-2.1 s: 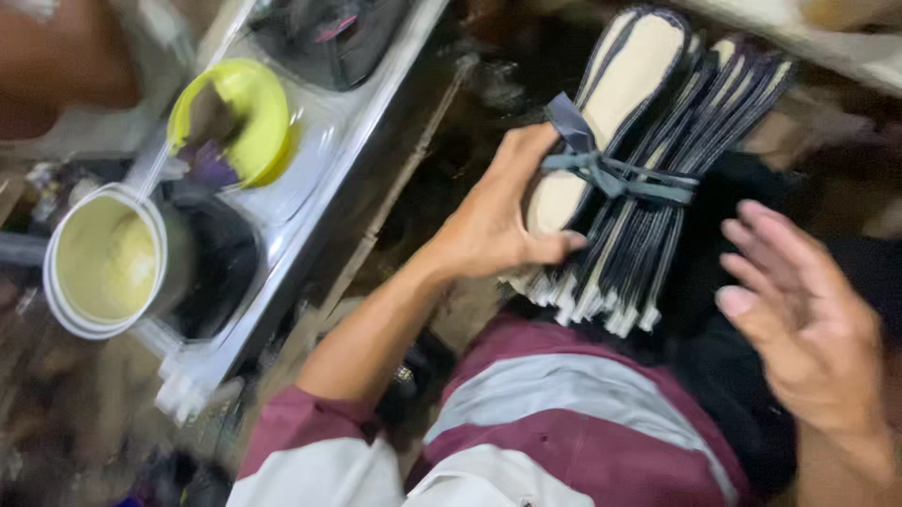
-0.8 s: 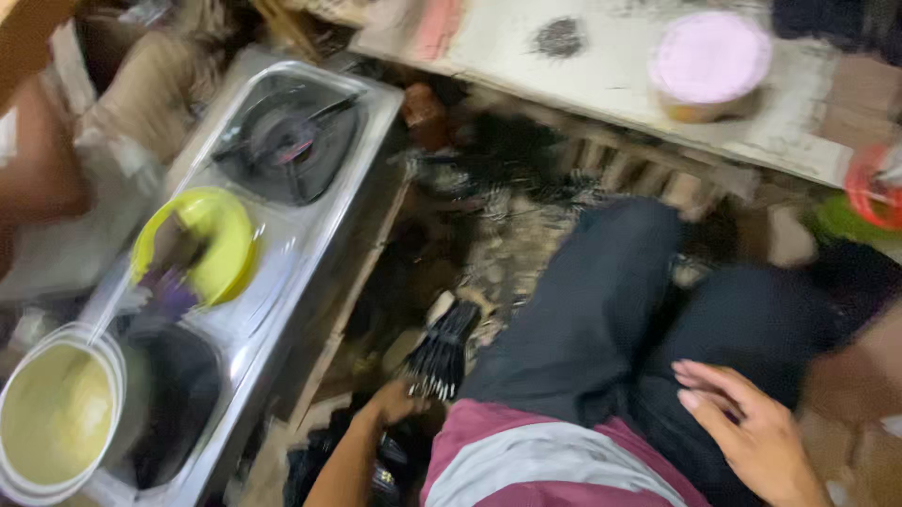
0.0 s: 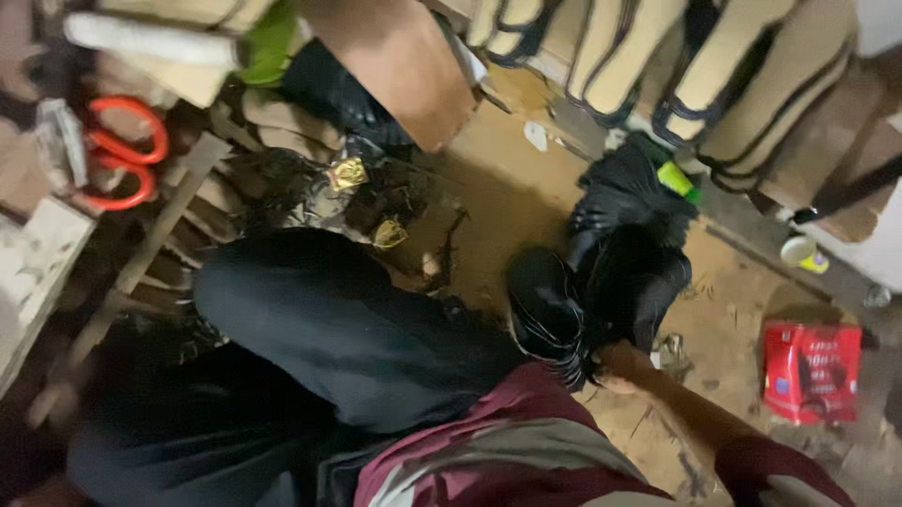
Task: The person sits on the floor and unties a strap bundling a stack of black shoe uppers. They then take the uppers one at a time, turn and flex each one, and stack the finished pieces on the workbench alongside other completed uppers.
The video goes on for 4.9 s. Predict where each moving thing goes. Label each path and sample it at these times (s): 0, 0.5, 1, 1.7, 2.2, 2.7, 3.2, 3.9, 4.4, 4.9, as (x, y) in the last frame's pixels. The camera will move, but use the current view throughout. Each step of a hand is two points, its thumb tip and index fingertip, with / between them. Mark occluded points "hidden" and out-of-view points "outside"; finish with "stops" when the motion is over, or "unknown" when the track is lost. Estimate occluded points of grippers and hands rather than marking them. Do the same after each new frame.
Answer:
stack of black shoe uppers: (592, 303) (597, 313) (620, 332) (263, 392) (163, 414) (186, 407) (174, 370) (176, 435) (168, 414) (193, 394)
gray fabric strap: hidden hidden hidden hidden (126, 471) (188, 420) (157, 433) (104, 456) stops
right hand: (584, 362)/(581, 347) (580, 338)/(578, 319) (613, 304)/(600, 291) (322, 315)/(300, 314) (226, 365)/(199, 360) (267, 372)/(202, 338) (259, 317)/(228, 298) outside outside outside

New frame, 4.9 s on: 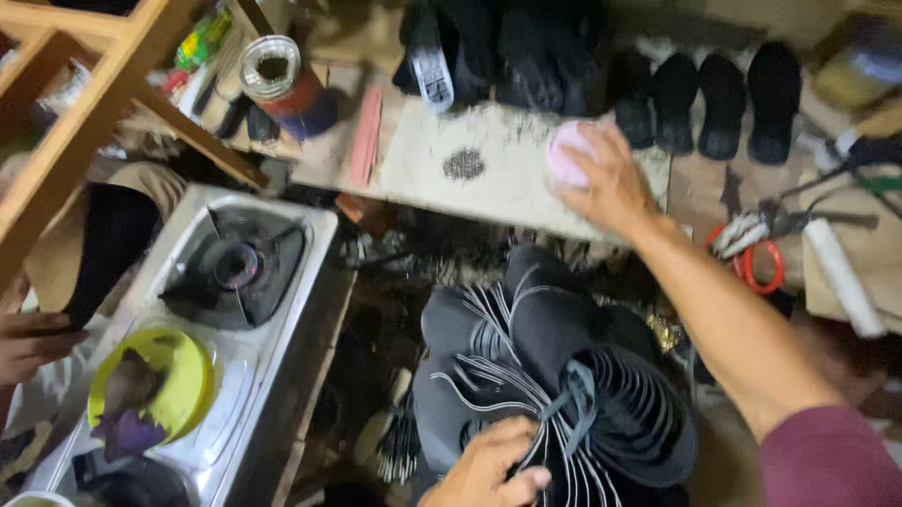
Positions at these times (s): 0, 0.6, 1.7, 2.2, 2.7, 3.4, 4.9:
stack of black shoe uppers: (543, 394) (532, 405) (544, 415) (533, 409) (551, 411) (547, 413) (531, 398)
gray fabric strap: (571, 401) (571, 415) (576, 386) (573, 364) (602, 410) (581, 378) (552, 368)
white-handled knife: (841, 276) (841, 276) (841, 276) (841, 276) (841, 276) (831, 257) (851, 275)
left hand: (541, 482)/(527, 461) (554, 446)/(542, 409) (555, 420)/(554, 405) (555, 419)/(549, 397) (574, 452)/(575, 424) (579, 420)/(570, 409) (548, 431)/(545, 423)
right hand: (543, 198)/(546, 139) (604, 447)/(576, 419) (615, 407)/(617, 382) (570, 409)/(559, 387) (606, 421)/(601, 399) (789, 274)/(804, 260) (571, 436)/(555, 408)

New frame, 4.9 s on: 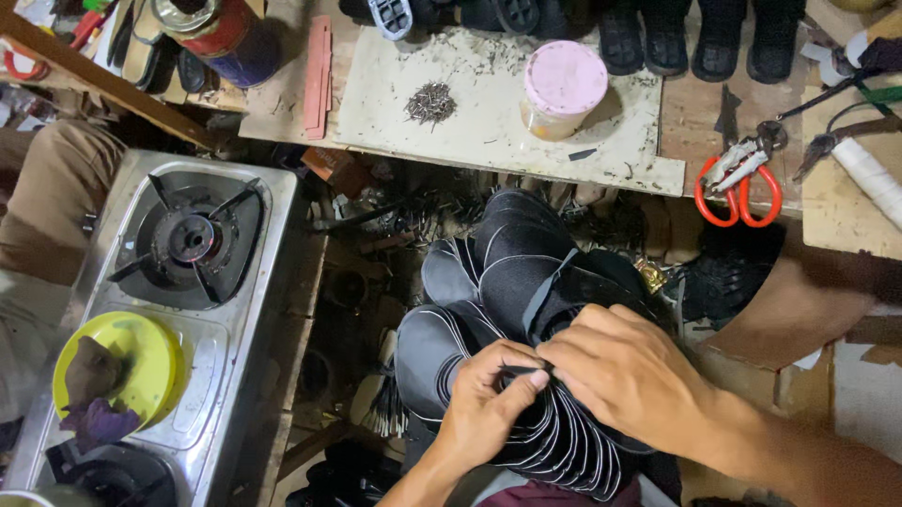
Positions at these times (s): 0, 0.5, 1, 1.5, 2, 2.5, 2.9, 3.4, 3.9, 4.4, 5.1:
stack of black shoe uppers: (521, 345) (528, 341) (528, 342) (530, 342) (529, 337) (529, 342) (533, 336) (533, 339) (540, 348) stops
gray fabric strap: (543, 313) (580, 321) (583, 325) (582, 304) (581, 320) (580, 306) (581, 317) (591, 305) (585, 323) (596, 293) (576, 350)
left hand: (540, 376)/(537, 369) (571, 375)/(568, 350) (572, 368)/(571, 358) (574, 370)/(571, 361) (574, 365)/(573, 351) (573, 370)/(569, 355) (572, 364)/(573, 351) (580, 364)/(577, 350) (570, 368)/(566, 358) stops
right hand: (564, 380)/(547, 353) (603, 345)/(599, 327) (621, 339)/(618, 297) (610, 370)/(559, 338) (604, 350)/(596, 328) (598, 382)/(574, 356) (610, 346)/(607, 330) (611, 369)/(597, 353) (618, 348)/(615, 335) (591, 369)/(577, 352) (592, 370)/(590, 362)

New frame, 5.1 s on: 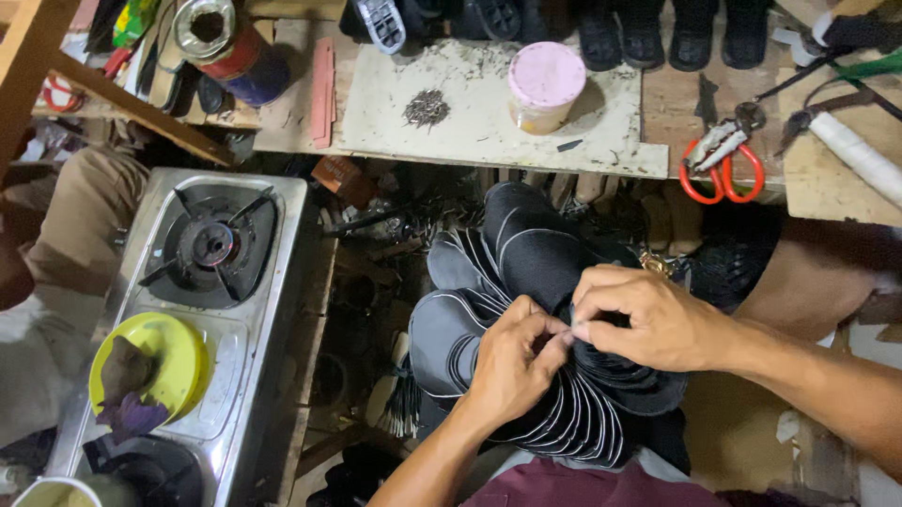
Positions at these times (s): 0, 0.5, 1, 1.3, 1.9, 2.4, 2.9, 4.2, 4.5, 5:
stack of black shoe uppers: (533, 324) (535, 327) (522, 333) (528, 326) (538, 347) (613, 349) (573, 316) (512, 293) (510, 299) (509, 304)
gray fabric strap: (572, 324) (597, 338) (564, 354) (574, 308) (535, 357) (575, 314) hidden hidden hidden hidden
black shoe upper: hidden hidden hidden hidden hidden hidden (630, 304) (689, 242) (753, 226) (775, 191)
left hand: (565, 342)/(561, 332) (564, 372)/(554, 361) (527, 428)/(514, 407) (566, 425)/(524, 355) (516, 396)/(524, 351) (573, 396)/(554, 338) (553, 383)/(569, 322) (505, 326)/(526, 282) (489, 340)/(510, 300) (486, 344)/(505, 305)
right hand: (587, 341)/(585, 334) (636, 316)/(604, 287) (607, 390)/(572, 295) (622, 323)/(601, 243) (637, 390)/(623, 360) (797, 391)/(783, 339) (611, 409)/(623, 340) (773, 304)/(758, 272) (844, 311)/(820, 272) (744, 331)/(753, 310)

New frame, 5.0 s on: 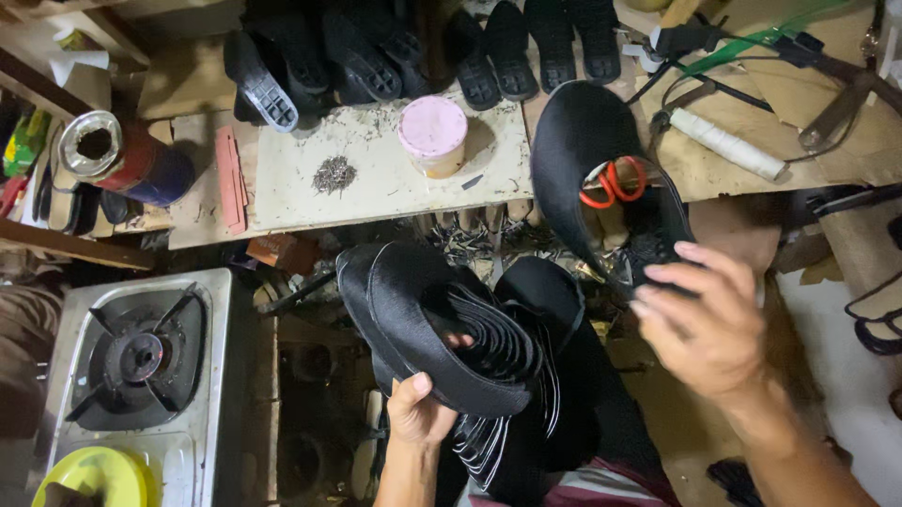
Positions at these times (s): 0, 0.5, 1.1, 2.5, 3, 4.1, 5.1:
stack of black shoe uppers: (440, 335) (431, 341) (435, 330) (449, 306) (427, 319) (426, 323) (426, 327)
black shoe upper: (606, 190) (533, 273) (572, 192) (590, 114) stops
black shoe upper: hidden hidden hidden hidden (579, 147) (650, 132) (612, 155)
left hand: (425, 381)/(438, 337) (414, 388)/(427, 346) (426, 372)/(438, 331) (450, 337)/(444, 293) (437, 344)/(431, 302) (434, 352)/(431, 309) (432, 358)/(430, 315)
right hand: (644, 309)/(645, 289) (574, 349)/(566, 335) (650, 216)/(661, 202) (582, 293)/(571, 260) (697, 206)/(680, 210) (744, 198)/(729, 192) (635, 265)/(629, 245)

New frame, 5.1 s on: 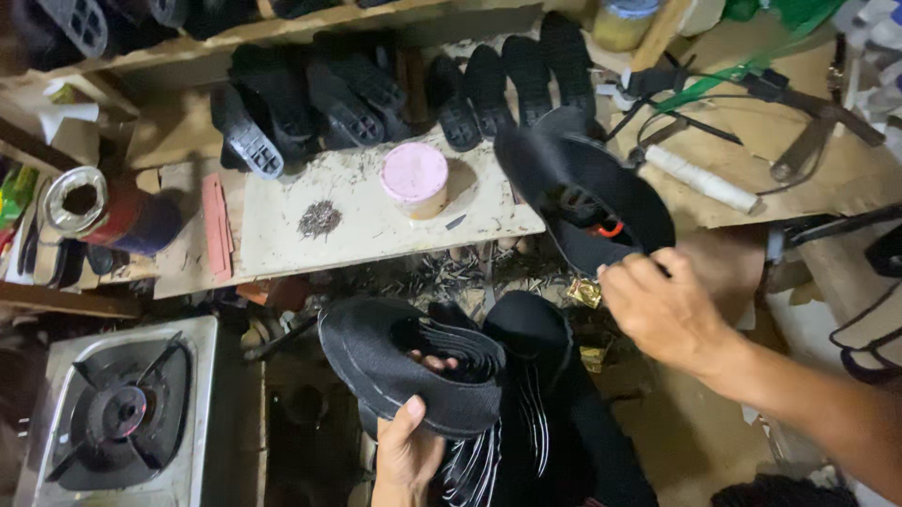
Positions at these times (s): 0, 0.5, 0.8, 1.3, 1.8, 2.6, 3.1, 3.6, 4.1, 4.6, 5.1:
stack of black shoe uppers: (413, 369) (412, 370) (414, 365) (425, 342) (424, 356) (430, 334) (410, 339) (404, 352) (399, 356) (378, 366) (375, 367)
black shoe upper: (585, 197) (580, 214) (693, 70) (663, 134) (685, 132) (664, 153) (673, 158) stops
black shoe upper: hidden hidden hidden hidden hidden hidden (509, 240) (548, 224) (467, 166) (392, 149) (471, 157)
left hand: (419, 402)/(417, 356) (414, 405)/(413, 361) (421, 402)/(419, 355) (439, 381)/(441, 324) (437, 394)/(433, 339) (444, 373)/(446, 326) (432, 371)/(427, 318) (422, 381)/(415, 332) (411, 383)/(405, 334) (393, 392)/(387, 344) (384, 401)/(380, 343)
right hand: (616, 300)/(609, 280) (613, 306)/(605, 280) (685, 193)/(686, 181) (659, 186)/(663, 169) (682, 228)/(687, 202) (661, 206)/(661, 172) (592, 296)/(583, 266) (655, 270)/(611, 254) (494, 217)/(501, 198) (404, 196)/(409, 188) (466, 212)/(466, 195)

